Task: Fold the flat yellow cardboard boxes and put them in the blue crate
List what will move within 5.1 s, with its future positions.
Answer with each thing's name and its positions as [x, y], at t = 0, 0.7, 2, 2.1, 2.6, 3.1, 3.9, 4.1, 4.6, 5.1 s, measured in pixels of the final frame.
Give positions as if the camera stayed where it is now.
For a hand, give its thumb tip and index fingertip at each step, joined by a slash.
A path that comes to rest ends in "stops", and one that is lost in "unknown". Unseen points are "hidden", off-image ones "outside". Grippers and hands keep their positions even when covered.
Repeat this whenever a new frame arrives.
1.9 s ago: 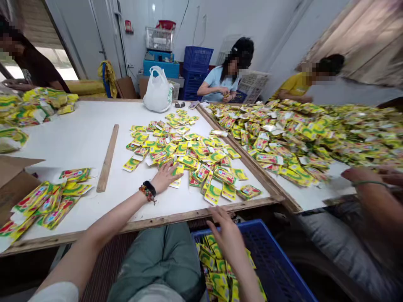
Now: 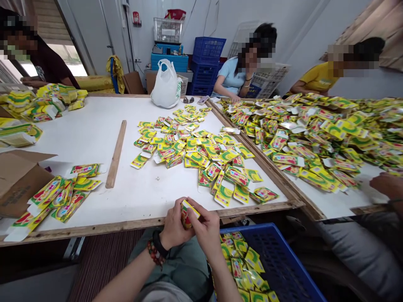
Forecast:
yellow cardboard box: [188, 213] [200, 218] hidden hidden hidden hidden hidden hidden hidden hidden
yellow cardboard box: hidden hidden [199, 202] [199, 208] [199, 211] [217, 239] hidden hidden hidden hidden
yellow cardboard box: hidden hidden [177, 202] [177, 202] [177, 202] [180, 204] [184, 207] [186, 213] [186, 213] hidden
left hand: [194, 222]/[186, 199] [200, 231]/[196, 205] [206, 208]/[195, 187] [203, 213]/[195, 195] [206, 217]/[200, 197] [194, 207]/[192, 185] [190, 213]/[174, 193] [188, 218]/[181, 202] [192, 219]/[184, 199] [162, 201]/[160, 188]
right hand: [188, 209]/[187, 198] [209, 205]/[209, 195] [207, 210]/[191, 202] [210, 203]/[192, 199] [202, 203]/[200, 193] [220, 223]/[215, 212] [192, 200]/[181, 206] [188, 204]/[182, 200] [184, 206]/[180, 196] [210, 222]/[211, 205]

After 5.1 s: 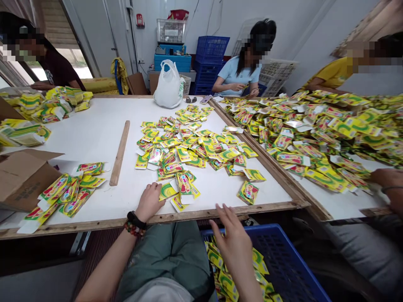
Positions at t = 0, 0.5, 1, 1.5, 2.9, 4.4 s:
yellow cardboard box: [167, 192] [170, 202] [180, 211] [183, 213] hidden hidden
yellow cardboard box: [183, 184] [183, 184] [183, 184] [183, 184] [188, 204] hidden
left hand: [163, 199]/[162, 186] [177, 204]/[162, 183] [191, 220]/[182, 197] [192, 219]/[184, 202] [181, 214]/[187, 187] [196, 225]/[193, 206]
right hand: [211, 220]/[212, 204] [175, 213]/[174, 196] [180, 210]/[177, 200] [185, 206]/[182, 195] [203, 197]/[194, 196] [190, 220]/[182, 207]

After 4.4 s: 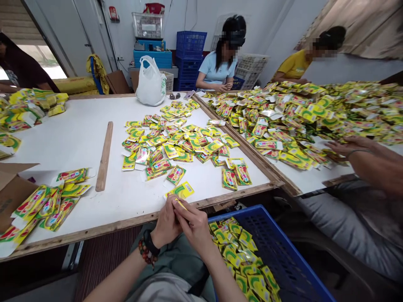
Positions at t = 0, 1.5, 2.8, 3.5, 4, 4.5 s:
yellow cardboard box: [176, 174] [192, 205] hidden hidden hidden hidden
yellow cardboard box: hidden hidden [204, 186] [204, 186] [204, 186] [192, 200]
left hand: [187, 219]/[183, 200] [201, 210]/[189, 190] [189, 211]/[183, 193] [189, 210]/[180, 190] [195, 211]/[199, 202] [196, 206]/[186, 183]
right hand: [180, 214]/[172, 203] [191, 196]/[189, 189] [189, 195]/[182, 189] [180, 199]/[175, 190] [210, 197]/[216, 194] [197, 200]/[190, 188]

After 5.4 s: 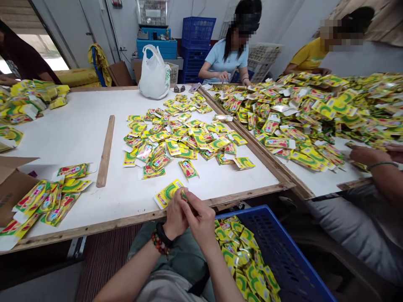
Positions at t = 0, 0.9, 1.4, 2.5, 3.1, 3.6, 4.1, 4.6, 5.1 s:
yellow cardboard box: [169, 195] [182, 196] [181, 202] [175, 199] hidden hidden hidden hidden hidden
yellow cardboard box: [188, 169] [188, 169] [188, 169] [188, 169] [189, 175] [193, 207] [192, 205] [195, 204] [216, 237]
left hand: [191, 204]/[185, 188] [187, 204]/[178, 183] [187, 211]/[180, 189] [187, 209]/[180, 193] [184, 177]/[194, 168] [195, 216]/[192, 193] [195, 215]/[191, 191] [200, 215]/[194, 191] [184, 180]/[181, 169]
right hand: [183, 201]/[181, 188] [180, 209]/[180, 182] [182, 201]/[178, 189] [177, 207]/[173, 189] [198, 170]/[192, 171] [195, 195]/[194, 183] [195, 195]/[189, 186] [197, 196]/[190, 188] [213, 215]/[210, 206]

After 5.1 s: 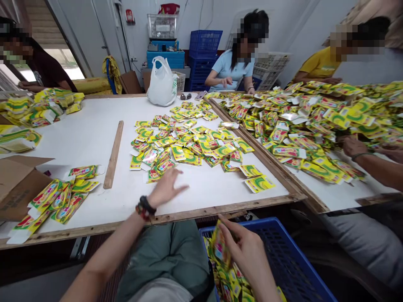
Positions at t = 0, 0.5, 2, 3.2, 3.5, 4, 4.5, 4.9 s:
yellow cardboard box: [156, 176] [156, 176] [188, 187] [193, 214] [192, 207] hidden hidden hidden
yellow cardboard box: [259, 184] [259, 184] [259, 184] [259, 184] [259, 184] [264, 176] [203, 209] [200, 209]
left hand: [189, 186]/[185, 174] [194, 195]/[187, 176] [181, 184]/[184, 184] [197, 224]/[192, 202] [199, 225]/[194, 206] [207, 219]/[213, 212] [206, 213]/[197, 194] [206, 217]/[199, 195]
right hand: [217, 223]/[214, 213] [198, 189]/[184, 190] [183, 193]/[184, 177] [193, 206]/[188, 196] [189, 222]/[182, 205] [252, 179]/[250, 173] [205, 199]/[200, 185] [200, 201]/[198, 193]

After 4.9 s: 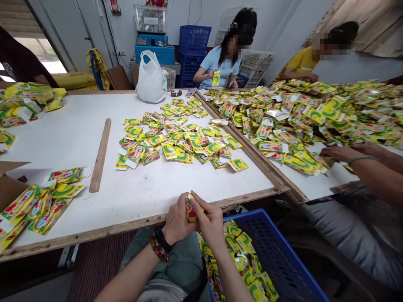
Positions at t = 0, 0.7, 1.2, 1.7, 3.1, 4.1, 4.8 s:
yellow cardboard box: [238, 165] [237, 164] [197, 200] [192, 206] hidden hidden hidden
yellow cardboard box: hidden hidden [144, 183] [144, 183] [180, 201] [181, 205] hidden
left hand: [197, 216]/[190, 194] [206, 223]/[207, 207] [201, 208]/[191, 182] [199, 217]/[190, 190] [187, 207]/[172, 189] [188, 208]/[181, 195] [197, 214]/[205, 202]
right hand: [191, 201]/[189, 192] [236, 172]/[242, 159] [201, 194]/[193, 191] [194, 198]/[192, 190] [188, 204]/[174, 196] [178, 198]/[175, 192] [228, 186]/[226, 178]

